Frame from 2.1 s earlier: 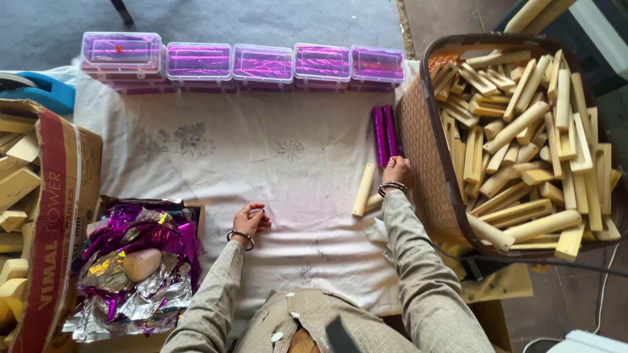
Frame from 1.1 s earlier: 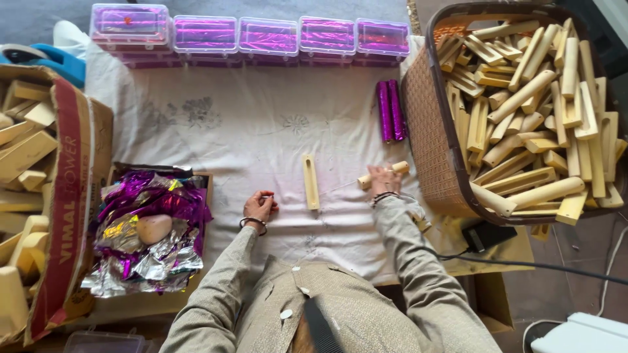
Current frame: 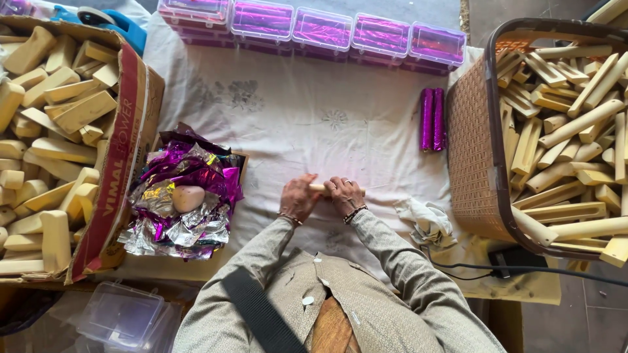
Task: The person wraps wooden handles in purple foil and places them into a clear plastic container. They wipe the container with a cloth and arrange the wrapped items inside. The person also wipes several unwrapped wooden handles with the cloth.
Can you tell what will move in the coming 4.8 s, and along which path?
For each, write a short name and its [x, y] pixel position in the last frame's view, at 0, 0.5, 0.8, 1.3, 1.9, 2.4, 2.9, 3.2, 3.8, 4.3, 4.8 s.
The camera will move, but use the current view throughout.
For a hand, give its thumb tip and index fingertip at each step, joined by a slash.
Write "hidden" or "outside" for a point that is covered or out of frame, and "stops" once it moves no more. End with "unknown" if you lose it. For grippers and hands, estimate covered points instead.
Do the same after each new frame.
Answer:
purple and silver foil sheet: hidden hidden hidden hidden hidden [206, 194] [202, 204] [203, 205] [257, 190] [339, 149] [332, 163]
smooth pale pink stone: [187, 198] [187, 198] [187, 198] [187, 198] [181, 198] [185, 193] [173, 191] [169, 191] [173, 188] [184, 194] [195, 200]
left hand: [321, 193]/[314, 174] [320, 194]/[322, 177] [312, 198]/[318, 181] [292, 209]/[292, 194] [199, 196]/[187, 184] [196, 199]/[183, 184] [185, 194]/[169, 183] [177, 190]/[163, 181] [193, 193]/[175, 181] [181, 180]/[156, 163] [326, 201]/[311, 180]
right hand: [332, 192]/[329, 185] [340, 198]/[342, 180] [344, 198]/[338, 183] [339, 195]/[342, 179] [313, 180]/[320, 169] [215, 184]/[202, 170] [218, 185]/[215, 182] [224, 190]/[223, 189] [298, 176]/[297, 175] [354, 183]/[353, 183] [337, 198]/[336, 196]

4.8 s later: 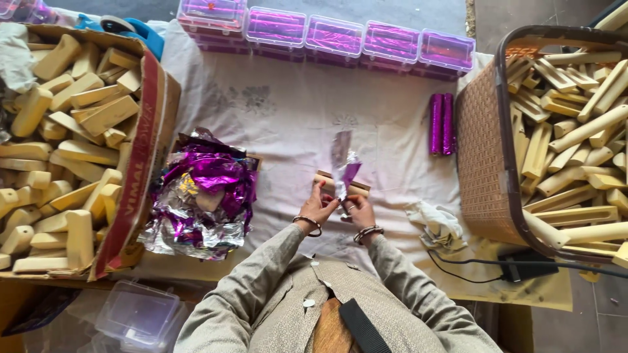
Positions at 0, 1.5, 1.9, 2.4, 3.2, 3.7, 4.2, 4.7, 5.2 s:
slotted wooden handle half: [339, 187] [393, 187] [409, 181] [381, 169] [331, 201] [333, 195] hidden hidden hidden
rounded wooden handle half: [342, 182] [393, 185] [410, 178] [380, 166] [331, 198] [332, 193] [336, 188] stops
purple and silver foil sheet: [344, 165] [329, 162] [334, 175] [332, 174] stops
left hand: [339, 203]/[323, 182] [333, 194]/[328, 166] [325, 209]/[342, 196] [334, 215]/[345, 195] [322, 218]/[321, 203] [316, 197]/[316, 194] [320, 190]/[328, 181] [317, 195]/[326, 182] [322, 199]/[325, 181]
right hand: [349, 200]/[348, 198] [397, 203]/[407, 190] [399, 184]/[415, 175] [378, 179]/[390, 169] [345, 204]/[341, 189] [344, 200]/[346, 186] [347, 188]/[343, 184] [349, 178]/[351, 170] [340, 191]/[339, 181]

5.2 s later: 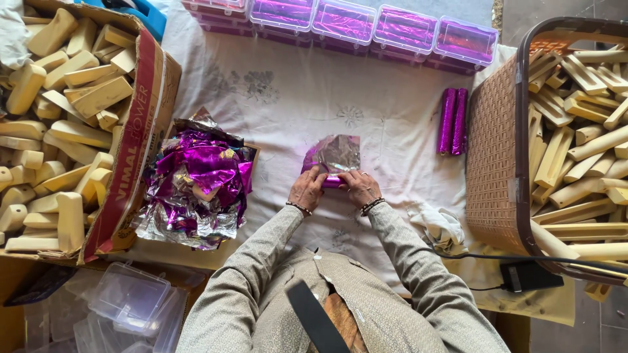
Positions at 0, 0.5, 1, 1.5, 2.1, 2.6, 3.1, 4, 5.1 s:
rounded wooden handle half: [333, 180] [333, 182] [336, 178] [335, 178] [333, 171] [334, 178] [335, 173] [326, 176] [433, 120]
purple and silver foil sheet: [333, 161] [333, 165] [331, 165] [331, 171] [332, 169] [334, 178] [335, 173] [326, 176] [433, 120]
left hand: [320, 191]/[325, 173] [321, 186]/[322, 174] [318, 182]/[325, 169] [316, 181]/[323, 170] [315, 173]/[321, 163] [321, 190]/[324, 169] [317, 172]/[324, 161] [325, 176]/[325, 168] [304, 176]/[306, 172]
right hand: [339, 184]/[338, 174] [343, 180]/[343, 177] [344, 187]/[347, 173] [345, 184]/[345, 172] [342, 181]/[345, 167] [342, 183]/[350, 178] [346, 184]/[347, 168] [341, 189]/[335, 179] [436, 143]/[440, 135]

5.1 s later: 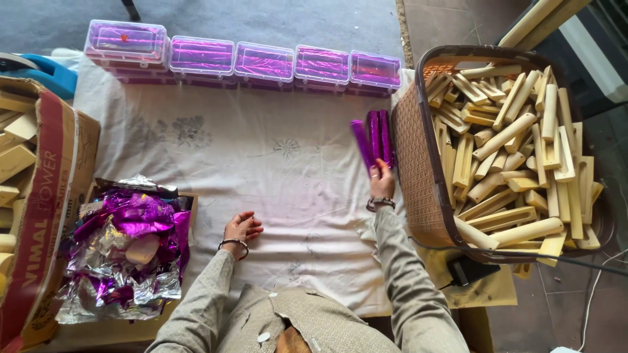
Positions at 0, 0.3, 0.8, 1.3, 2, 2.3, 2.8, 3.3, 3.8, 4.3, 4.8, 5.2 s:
rounded wooden handle half: [364, 147] [387, 130] [385, 133] [379, 142] stops
purple and silver foil sheet: [364, 147] [387, 130] [385, 133] [379, 142] stops
heap of wooden handles: [510, 157] [510, 157] [510, 157] [510, 157] [510, 157] [510, 157] [510, 157] [486, 159] [473, 164] [496, 166] [504, 154] [497, 161]
left hand: [251, 218]/[252, 213] [252, 217]/[254, 213] [252, 221]/[255, 216] [250, 221]/[253, 216] [266, 278]/[271, 253] [262, 281]/[269, 251] [264, 273]/[268, 252] [255, 265]/[251, 243] [258, 276]/[255, 253] [265, 268]/[262, 246] stops
right hand: [370, 167]/[373, 159] [387, 145]/[396, 142] [386, 151]/[394, 148] [298, 236]/[300, 229] [289, 263]/[289, 245] [292, 279]/[293, 261] [408, 316]/[410, 317] [566, 189]/[589, 183] [534, 127]/[572, 118] [496, 156]/[524, 133] [437, 173]/[459, 152] [566, 214]/[583, 209]

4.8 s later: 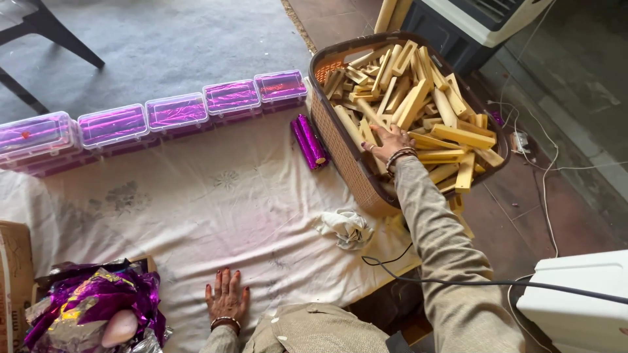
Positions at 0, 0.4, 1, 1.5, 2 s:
right hand: [366, 148]/[377, 124] [476, 143]/[486, 134] [414, 134]/[436, 128] [404, 180]/[421, 153] [410, 151]/[420, 144]

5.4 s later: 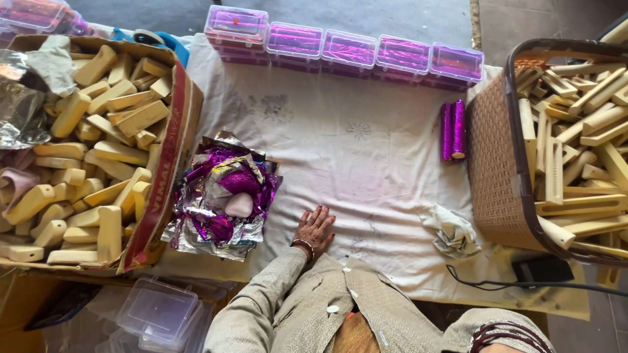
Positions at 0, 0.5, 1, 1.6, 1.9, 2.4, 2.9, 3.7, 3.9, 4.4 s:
empty clear plastic container: [157, 310] [157, 310] [157, 310] [157, 310] [157, 310] [159, 311] [118, 321] [125, 277] [291, 208] [363, 200]
left hand: [333, 235]/[333, 216] [331, 230]/[332, 211] [326, 227]/[327, 210] [325, 218]/[328, 203] [246, 191]/[237, 181] [135, 313]/[109, 333] [97, 320]/[70, 332] [130, 290]/[103, 282] [276, 224]/[256, 203] [375, 236]/[376, 213]

